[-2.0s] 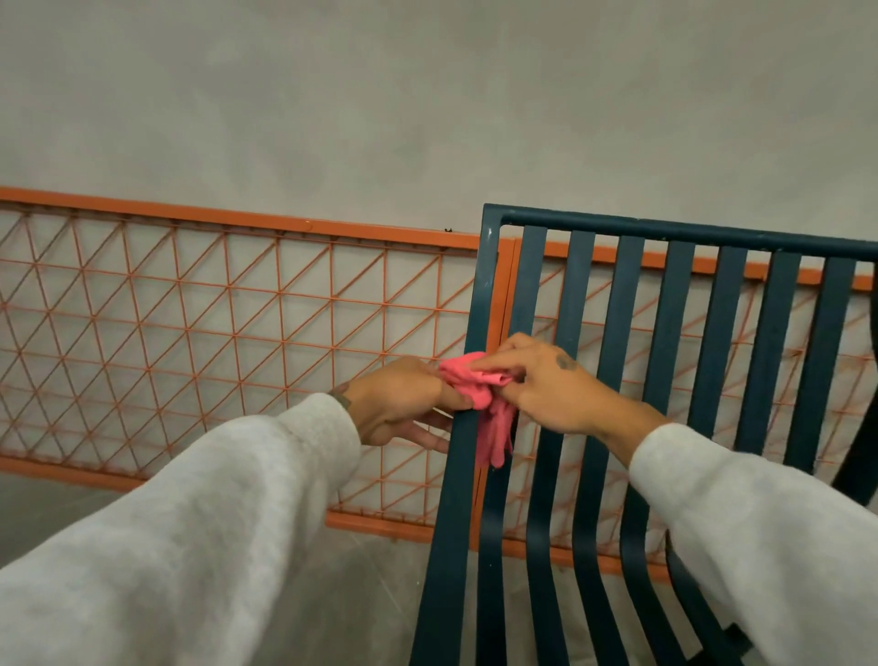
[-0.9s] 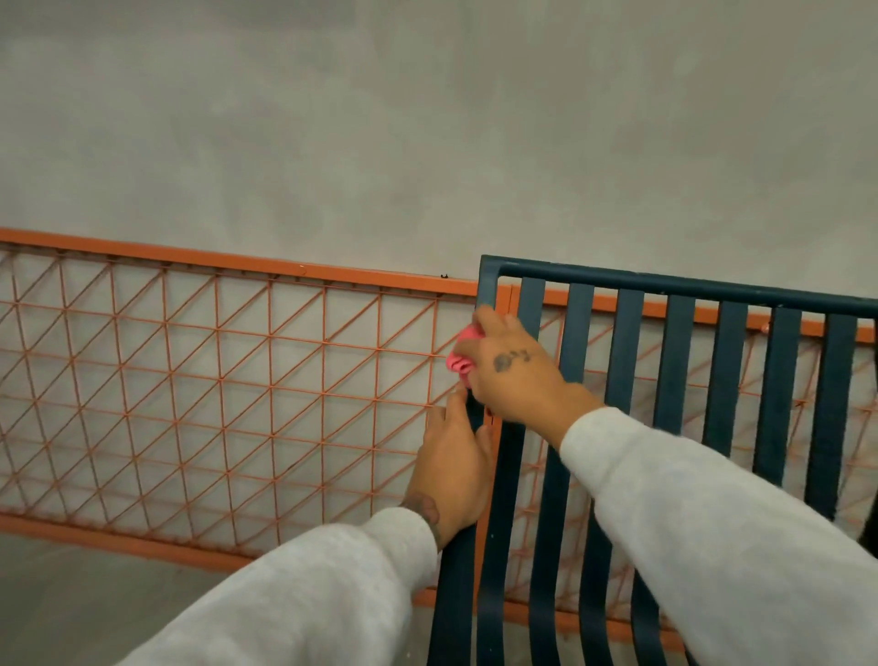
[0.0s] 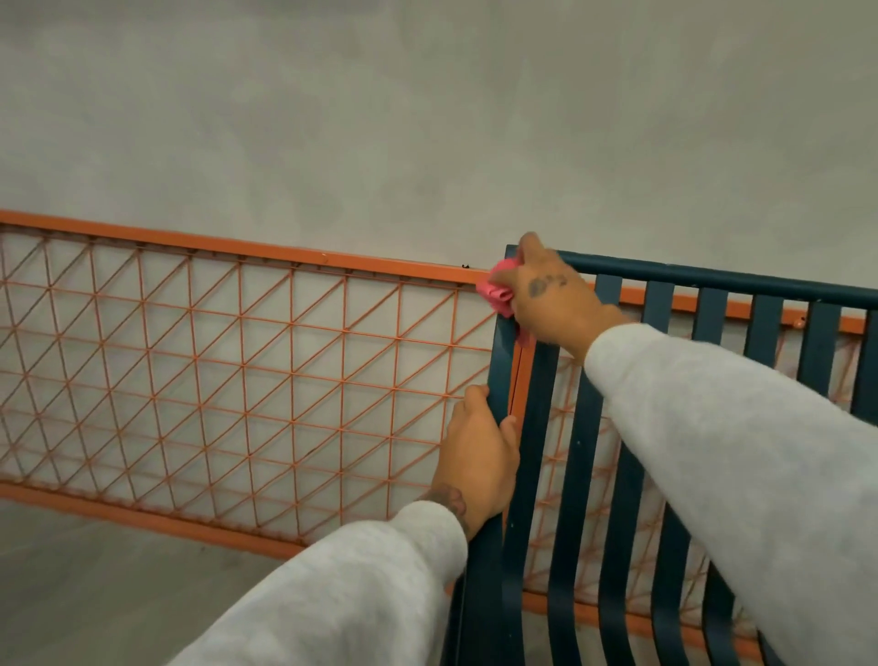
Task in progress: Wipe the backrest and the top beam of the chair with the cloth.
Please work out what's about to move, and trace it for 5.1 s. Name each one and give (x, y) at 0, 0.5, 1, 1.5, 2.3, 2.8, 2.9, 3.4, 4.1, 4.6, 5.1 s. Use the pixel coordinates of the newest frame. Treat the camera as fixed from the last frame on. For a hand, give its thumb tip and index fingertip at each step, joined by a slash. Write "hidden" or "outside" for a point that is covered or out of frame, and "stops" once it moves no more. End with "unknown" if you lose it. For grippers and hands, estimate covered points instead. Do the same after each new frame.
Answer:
pink cleaning cloth: (498, 287) (500, 341) (500, 320) (504, 344) (498, 383) (571, 206) (537, 202) (487, 370) (494, 371) (501, 362) (502, 342)
left hand: (513, 410)/(490, 382) (509, 408)/(494, 388) (510, 409)/(494, 389) (515, 409)/(498, 391) (510, 418)/(507, 393) (516, 411)/(508, 396) (517, 411)/(507, 397) (513, 422)/(504, 410) (513, 418)/(503, 409) (515, 417)/(506, 414) (512, 428)/(501, 419)
right hand: (518, 303)/(495, 293) (522, 365)/(501, 336) (527, 345)/(502, 314) (529, 346)/(491, 315) (525, 394)/(487, 364) (599, 201)/(570, 164) (566, 219)/(533, 184) (505, 383)/(469, 364) (518, 394)/(483, 350) (530, 386)/(497, 344) (532, 365)/(500, 322)

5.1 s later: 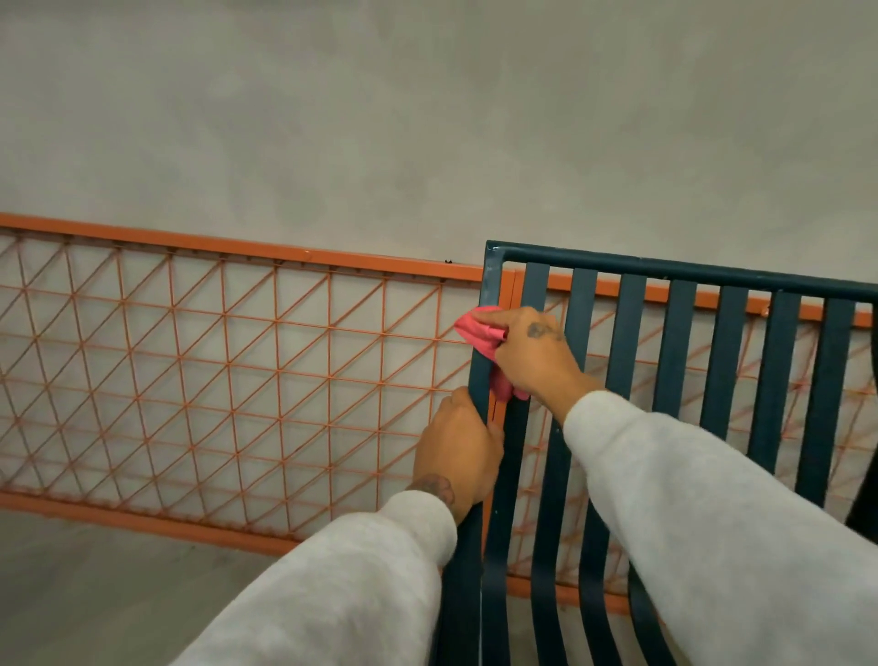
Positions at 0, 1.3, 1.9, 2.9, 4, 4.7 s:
pink cleaning cloth: (483, 335) (479, 398) (486, 489) (516, 369) (490, 625) (570, 342)
left hand: (494, 418)/(483, 410) (504, 431)/(495, 404) (489, 508)/(499, 493) (497, 426)/(481, 360) stops
right hand: (512, 358)/(481, 316) (498, 416)/(464, 381) (507, 499)/(455, 469) (542, 389)/(518, 358) (500, 615)/(471, 604) (583, 359)/(567, 325)

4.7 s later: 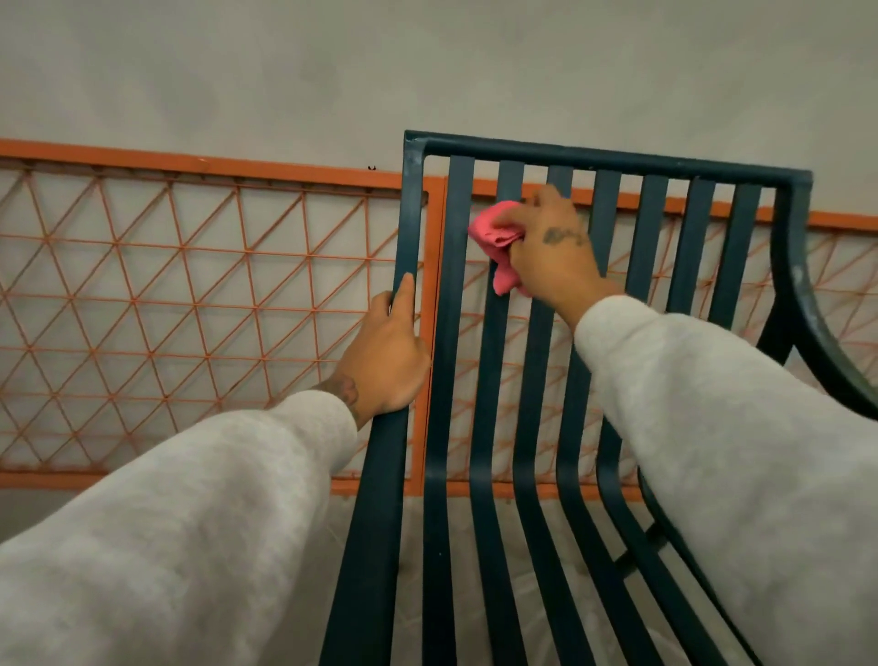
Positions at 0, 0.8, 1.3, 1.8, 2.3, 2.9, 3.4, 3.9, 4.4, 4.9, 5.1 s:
pink cleaning cloth: (497, 239) (485, 327) (437, 527) (428, 513) (428, 510) (421, 511) (485, 493) (528, 360) (507, 190) (422, 133) (410, 170)
left hand: (419, 329)/(406, 266) (418, 332)/(404, 267) (417, 331)/(403, 267) (419, 330)/(403, 268) (418, 332)/(403, 268) (414, 328)/(397, 267) (417, 328)/(405, 267) (428, 332)/(413, 265) (442, 333)/(410, 256) stops
right hand: (510, 256)/(493, 222) (504, 338)/(483, 314) (444, 528)/(422, 515) (442, 506)/(421, 496) (442, 504)/(424, 492) (412, 508)/(410, 501) (483, 479)/(462, 451) (533, 338)/(527, 312) (511, 171)/(501, 170) (418, 147)/(387, 126) (399, 196)/(369, 185)

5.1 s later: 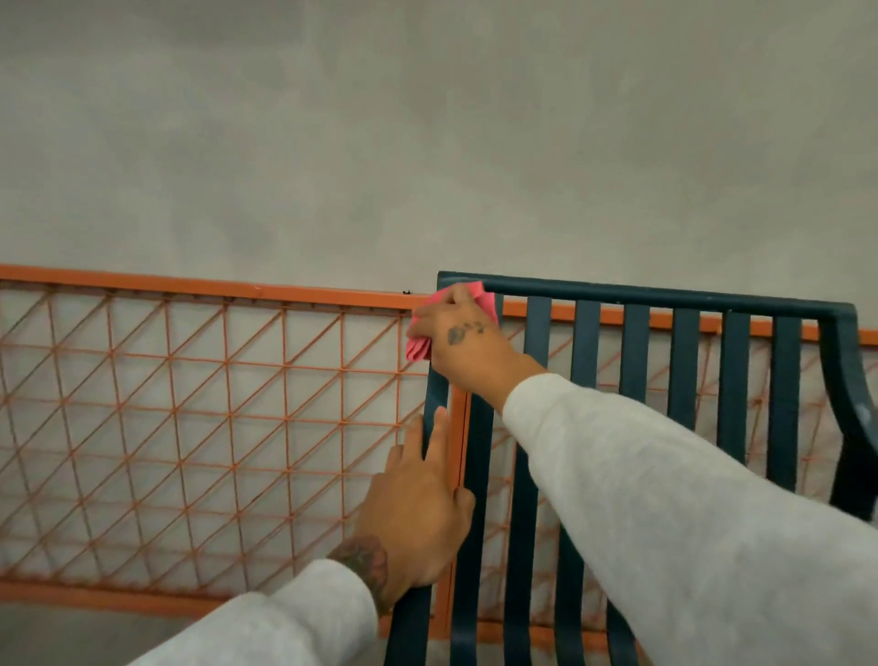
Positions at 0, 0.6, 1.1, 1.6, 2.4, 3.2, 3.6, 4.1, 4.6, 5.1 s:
pink cleaning cloth: (442, 309) (535, 279) (568, 277) (637, 290) (634, 308) (647, 281) (672, 289) (621, 346) (622, 367) (644, 292)
left hand: (468, 478)/(442, 393) (470, 470)/(443, 392) (477, 405)/(455, 389) (563, 335)/(548, 275) (553, 341)/(549, 269) (555, 341)/(550, 272) (557, 341)/(549, 273) (566, 339)/(551, 279) stops
right hand: (431, 333)/(403, 322) (567, 300)/(544, 262) (595, 294)/(574, 263) (675, 307)/(640, 274) (651, 335)/(616, 308) (674, 293)/(663, 265) (712, 311)/(681, 269) (649, 369)/(616, 332) (634, 381)/(610, 350) (680, 311)/(639, 271)

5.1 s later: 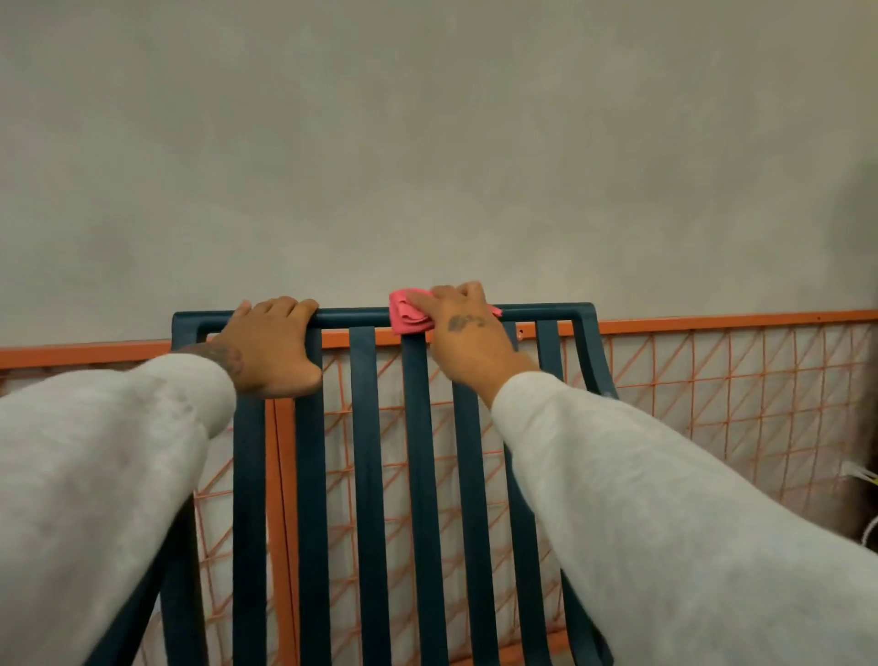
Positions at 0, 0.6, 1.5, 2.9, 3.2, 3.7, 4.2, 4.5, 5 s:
pink cleaning cloth: (412, 312) (473, 309) (605, 356) (550, 439) (540, 364) (544, 416) (518, 517) (514, 471) (457, 384)
left hand: (316, 376)/(317, 310) (361, 368)/(364, 298) (430, 369)/(430, 300) (432, 378)/(430, 307) (429, 378)/(430, 307) (429, 378)/(428, 305) (432, 378)/(429, 305) (429, 378)/(427, 304) (422, 377)/(425, 301)
right hand: (445, 327)/(405, 290) (513, 325)/(474, 283) (608, 376)/(610, 353) (567, 462)/(551, 423) (559, 397)/(542, 356) (573, 406)/(556, 395) (538, 542)/(525, 493) (535, 485)/(518, 446) (480, 401)/(464, 367)

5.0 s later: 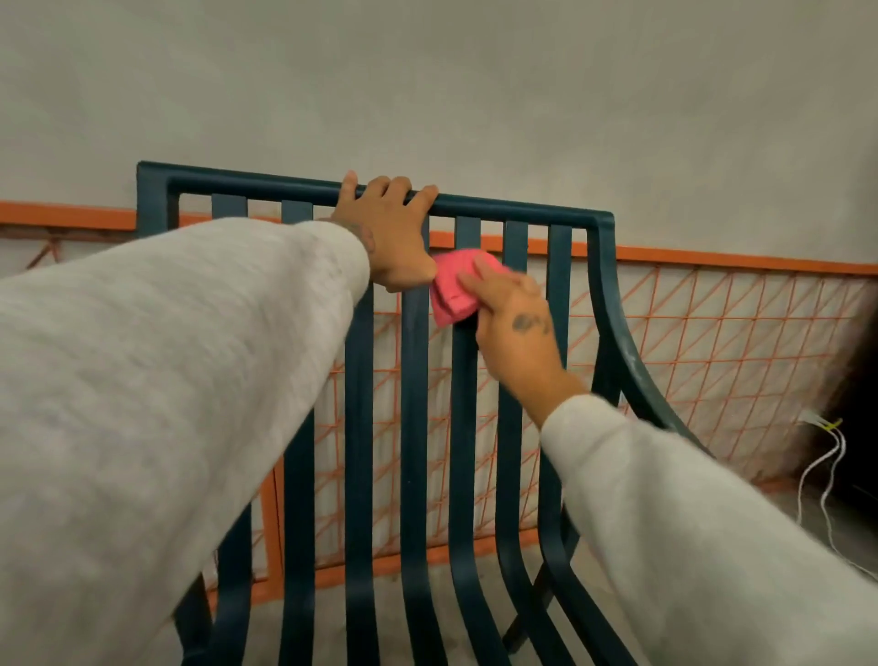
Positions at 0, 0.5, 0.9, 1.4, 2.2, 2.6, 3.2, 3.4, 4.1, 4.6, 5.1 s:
pink cleaning cloth: (458, 283) (458, 298) (420, 271) (423, 480) (349, 359) (357, 584) outside outside hidden outside outside
left hand: (423, 266)/(431, 187) (404, 267)/(428, 183) (406, 240)/(425, 188) (387, 244)/(411, 197) (269, 251)/(303, 182) (273, 265)/(299, 187) outside/(252, 648) outside outside outside outside
right hand: (481, 304)/(468, 265) (484, 309)/(465, 267) (438, 260)/(405, 239) (450, 534)/(411, 478) (365, 387)/(346, 355) (384, 608)/(351, 569) outside outside unknown

